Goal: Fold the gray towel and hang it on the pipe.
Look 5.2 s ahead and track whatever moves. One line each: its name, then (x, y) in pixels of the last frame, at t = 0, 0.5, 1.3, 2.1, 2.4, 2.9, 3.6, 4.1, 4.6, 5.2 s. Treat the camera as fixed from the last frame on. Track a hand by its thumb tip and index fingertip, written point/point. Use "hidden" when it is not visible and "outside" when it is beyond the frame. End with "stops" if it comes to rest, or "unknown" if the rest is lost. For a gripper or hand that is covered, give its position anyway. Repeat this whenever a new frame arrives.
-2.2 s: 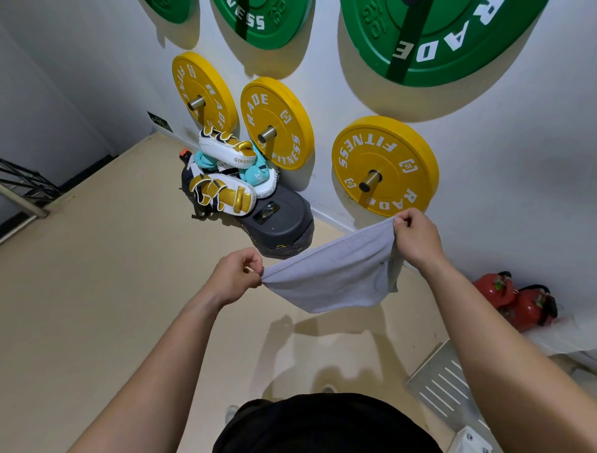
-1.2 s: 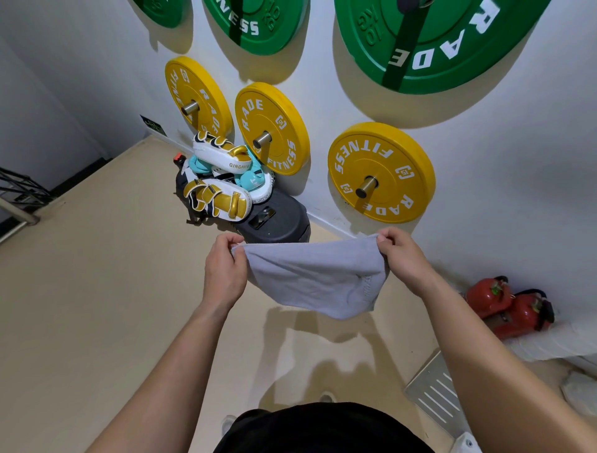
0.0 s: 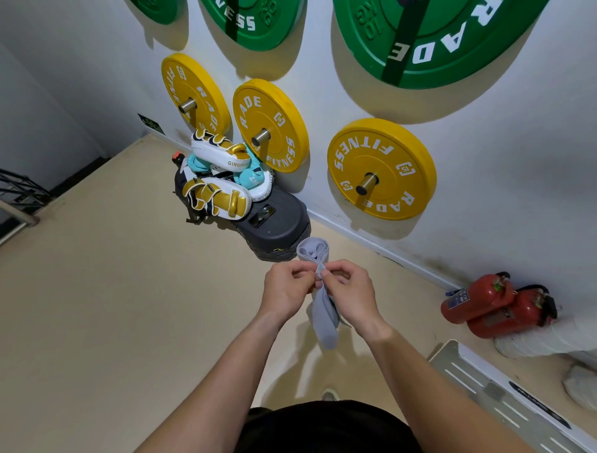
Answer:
gray towel: (321, 294) (320, 286) (318, 279) (318, 298) (320, 283) (327, 285) (325, 289) (332, 263) (337, 225) (328, 246)
left hand: (312, 279)/(319, 271) (294, 273)/(299, 249) (274, 256)/(276, 267) (268, 266)/(261, 257) (273, 270)/(288, 268) (299, 259)/(294, 258) (323, 254)/(320, 248) (327, 263)/(320, 246) (272, 251)/(273, 250) (261, 225)/(259, 234)
right hand: (322, 273)/(320, 271) (328, 264)/(323, 261) (337, 253)/(331, 254) (323, 274)/(318, 276) (346, 258)/(341, 261) (359, 251)/(354, 251) (325, 273)/(340, 265) (323, 219)/(330, 227) (403, 170)/(408, 182) (394, 216)/(392, 229)

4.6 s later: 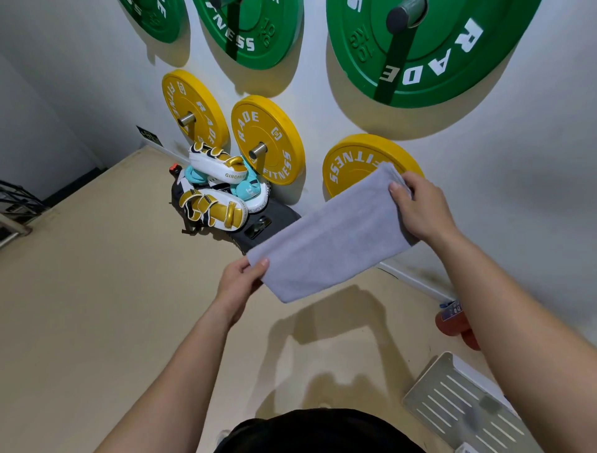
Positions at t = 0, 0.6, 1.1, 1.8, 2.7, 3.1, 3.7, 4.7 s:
gray towel: (332, 235) (323, 256) (339, 267) (337, 263) (378, 265) (466, 266) outside hidden
left hand: (268, 261)/(270, 260) (258, 235)/(256, 244) (333, 242)/(336, 238) (336, 249)/(343, 245) (354, 232)/(348, 240) (445, 215)/(438, 224) outside unknown
right hand: (394, 184)/(399, 195) (386, 228)/(384, 240) (343, 248)/(336, 250) (343, 280)/(347, 240) (416, 248)/(419, 259) (522, 263)/(518, 267) outside unknown

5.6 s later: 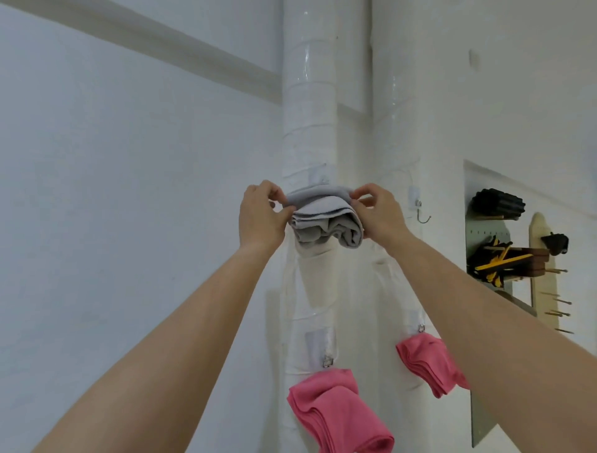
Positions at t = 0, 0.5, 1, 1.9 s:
left hand: (290, 209)/(283, 202) (317, 197)/(307, 200) (321, 212)/(325, 182) (322, 206)/(320, 199)
right hand: (351, 199)/(351, 199) (333, 213)/(329, 185) (329, 222)/(330, 207) (338, 215)/(326, 206)

